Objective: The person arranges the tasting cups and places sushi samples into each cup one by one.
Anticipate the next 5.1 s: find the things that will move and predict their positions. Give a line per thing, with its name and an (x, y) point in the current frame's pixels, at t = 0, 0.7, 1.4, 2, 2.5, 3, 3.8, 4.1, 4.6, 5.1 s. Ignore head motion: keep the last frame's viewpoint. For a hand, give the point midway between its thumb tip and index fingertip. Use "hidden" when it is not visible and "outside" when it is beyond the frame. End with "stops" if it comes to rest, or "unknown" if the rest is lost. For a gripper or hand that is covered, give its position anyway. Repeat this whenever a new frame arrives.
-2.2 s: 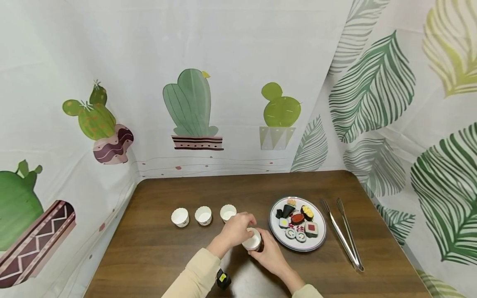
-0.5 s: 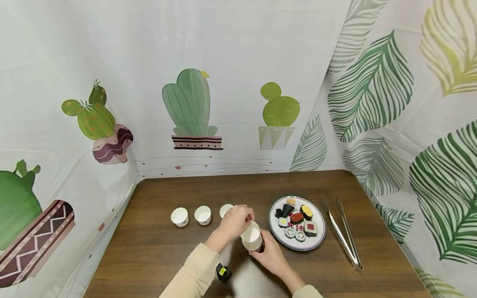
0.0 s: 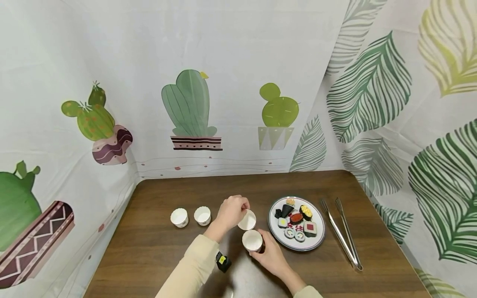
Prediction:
left hand: (248, 211) (247, 207) (245, 207) (244, 208) (246, 207) (247, 207) (253, 215) (255, 220) (255, 230) (253, 236)

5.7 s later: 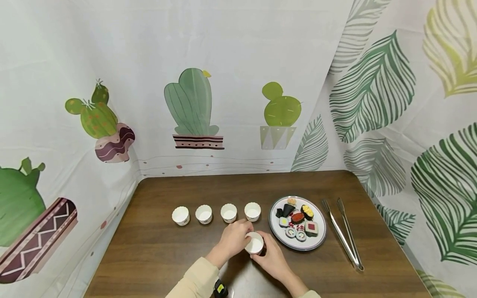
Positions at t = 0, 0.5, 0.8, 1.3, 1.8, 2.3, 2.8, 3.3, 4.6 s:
white paper cup: (255, 243) (254, 245) (254, 245) (252, 243) (251, 242) (248, 239) (236, 234) (218, 235) (178, 243)
left hand: (252, 237) (250, 236) (249, 235) (248, 233) (248, 231) (246, 228) (235, 224) (216, 226) (173, 235)

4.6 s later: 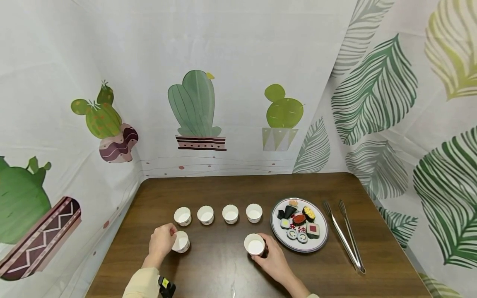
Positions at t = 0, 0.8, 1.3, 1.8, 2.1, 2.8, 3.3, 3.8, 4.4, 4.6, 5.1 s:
left hand: (175, 235) (170, 236) (170, 235) (171, 231) (177, 226) (204, 225) (228, 227) (244, 234) (244, 240) stops

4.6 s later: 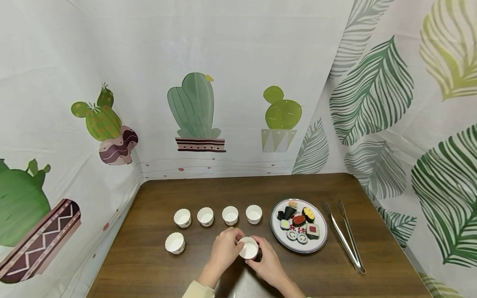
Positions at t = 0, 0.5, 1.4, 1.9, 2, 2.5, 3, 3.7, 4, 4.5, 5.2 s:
white paper cup: (248, 248) (247, 250) (245, 249) (237, 242) (234, 241) (221, 242) (210, 243) (205, 243) stops
left hand: (244, 241) (242, 242) (242, 239) (235, 233) (231, 232) (218, 233) (208, 234) (203, 234) (203, 235) (203, 235) (207, 233)

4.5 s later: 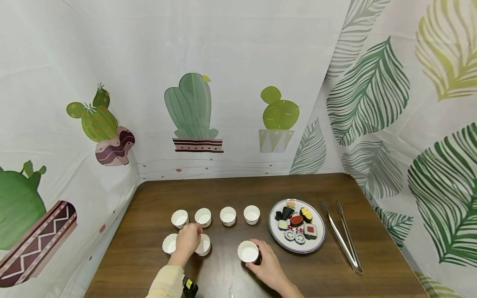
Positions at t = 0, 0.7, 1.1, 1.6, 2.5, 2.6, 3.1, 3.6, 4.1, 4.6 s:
left hand: (201, 236) (204, 233) (212, 228) (225, 226) (243, 238) stops

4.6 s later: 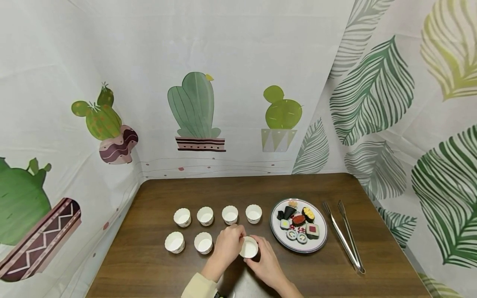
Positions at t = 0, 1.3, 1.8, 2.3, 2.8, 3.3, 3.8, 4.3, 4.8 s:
white paper cup: (248, 248) (246, 242) (236, 239) (232, 240) stops
left hand: (243, 239) (243, 231) (234, 229) (231, 230) stops
right hand: (250, 250) (252, 249) (254, 250) (256, 249) (257, 249) (256, 249) (257, 249) (257, 248) (258, 243)

